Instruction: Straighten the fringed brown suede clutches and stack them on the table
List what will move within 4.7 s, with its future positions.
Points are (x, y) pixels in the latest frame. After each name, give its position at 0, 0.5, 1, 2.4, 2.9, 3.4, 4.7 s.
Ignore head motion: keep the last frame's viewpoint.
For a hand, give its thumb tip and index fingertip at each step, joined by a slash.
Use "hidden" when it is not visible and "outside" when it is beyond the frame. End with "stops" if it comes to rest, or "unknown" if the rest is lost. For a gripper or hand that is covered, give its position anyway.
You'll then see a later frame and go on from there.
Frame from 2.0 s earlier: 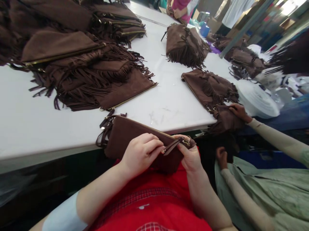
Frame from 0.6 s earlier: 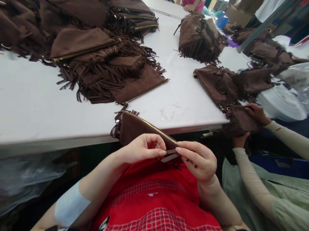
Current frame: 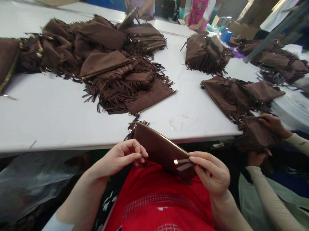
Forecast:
fringed brown suede clutch: (163, 153) (164, 155) (158, 159) (181, 156) (180, 157) (179, 150) (173, 135)
left hand: (144, 153)/(138, 156) (128, 128)/(131, 131) (132, 119)/(135, 123) (131, 127)/(137, 126) (119, 127)/(127, 130) (132, 129)/(133, 129) (134, 148)/(131, 151)
right hand: (197, 165)/(192, 160) (189, 153)/(190, 148) (188, 175)/(187, 168) unknown

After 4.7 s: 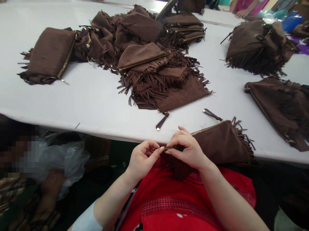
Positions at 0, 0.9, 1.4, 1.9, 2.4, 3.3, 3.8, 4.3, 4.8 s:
fringed brown suede clutch: (212, 146) (212, 146) (213, 148) (200, 157) (209, 155) (212, 148) stops
left hand: (163, 150)/(159, 151) (160, 151)/(156, 149) (163, 148)/(158, 149) (163, 148)/(159, 150) (164, 149)/(160, 152) (163, 148)/(159, 151) (161, 150)/(159, 154) (154, 152)/(155, 155) (164, 149)/(166, 143)
right hand: (167, 150)/(169, 149) (166, 149)/(169, 149) (165, 149)/(168, 149) (166, 152)/(168, 151) (166, 152)/(168, 151) (166, 151)/(170, 151) (165, 148)/(168, 149) (167, 142)/(170, 145) (168, 144)/(170, 145)

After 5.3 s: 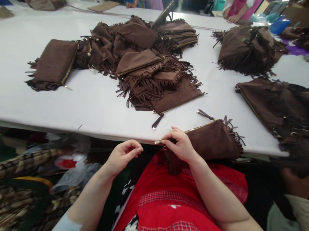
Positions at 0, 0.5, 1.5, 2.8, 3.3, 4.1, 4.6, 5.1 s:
fringed brown suede clutch: (204, 143) (204, 144) (211, 146) (208, 151) (211, 147) (194, 146) (203, 153) (206, 146)
left hand: (142, 148)/(140, 153) (138, 152)/(138, 153) (160, 137)/(161, 140) (146, 145)/(147, 137) (159, 140)/(159, 139) (154, 122)/(150, 123) (149, 111)/(147, 113) (151, 111)/(149, 114)
right hand: (162, 140)/(163, 143) (160, 135)/(161, 140) (162, 134)/(160, 139) (161, 135)/(160, 140) (161, 135)/(160, 139) (199, 169)/(194, 159) (217, 152)/(210, 148) (221, 141)/(220, 137)

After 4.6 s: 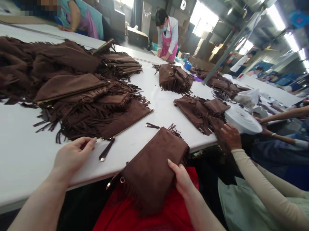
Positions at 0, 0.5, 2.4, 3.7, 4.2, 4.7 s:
fringed brown suede clutch: (154, 168) (165, 158) hidden (173, 78) stops
fringed brown suede clutch: (125, 119) (125, 119) (125, 119) (153, 144) (154, 146) (145, 145)
left hand: (94, 142)/(93, 144) (95, 141)/(95, 144) (91, 140)/(96, 145) (96, 150)/(97, 151) (126, 162)/(124, 161) (127, 178)/(128, 177)
right hand: (168, 161)/(165, 159) (169, 149)/(169, 146) unknown

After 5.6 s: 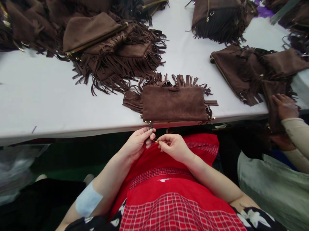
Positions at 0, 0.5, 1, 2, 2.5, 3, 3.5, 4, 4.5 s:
fringed brown suede clutch: (174, 104) (175, 104) (177, 104) (169, 106) (165, 106) (170, 107) (169, 106) (160, 105) (154, 106)
left hand: (155, 130)/(155, 132) (158, 133)/(155, 132) (159, 144)/(161, 141) unknown
right hand: (158, 144)/(156, 145) (159, 142)/(159, 143) (161, 141)/(159, 143) (187, 137)/(188, 137) (205, 132)/(207, 121) (211, 135)/(210, 133) (196, 145)/(194, 141) (175, 141)/(168, 138) (168, 144)/(161, 142)

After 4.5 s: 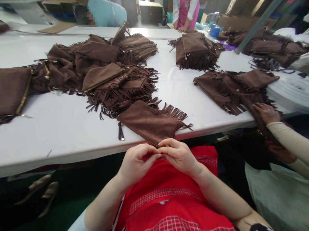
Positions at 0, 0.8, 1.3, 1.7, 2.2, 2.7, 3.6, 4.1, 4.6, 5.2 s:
fringed brown suede clutch: (149, 123) (148, 125) (148, 130) (145, 131) (151, 129) (147, 127) (162, 126) (161, 124) (160, 125) (158, 124)
left hand: (159, 154)/(158, 156) (145, 153)/(146, 156) (145, 159)/(146, 157) (141, 153)/(137, 152) (84, 188)/(79, 189) (148, 150)/(148, 156) (154, 118)/(146, 109) (152, 115)/(145, 106) (147, 118)/(144, 112) (158, 164)/(158, 164)
right hand: (162, 154)/(157, 153) (153, 156)/(152, 156) unknown

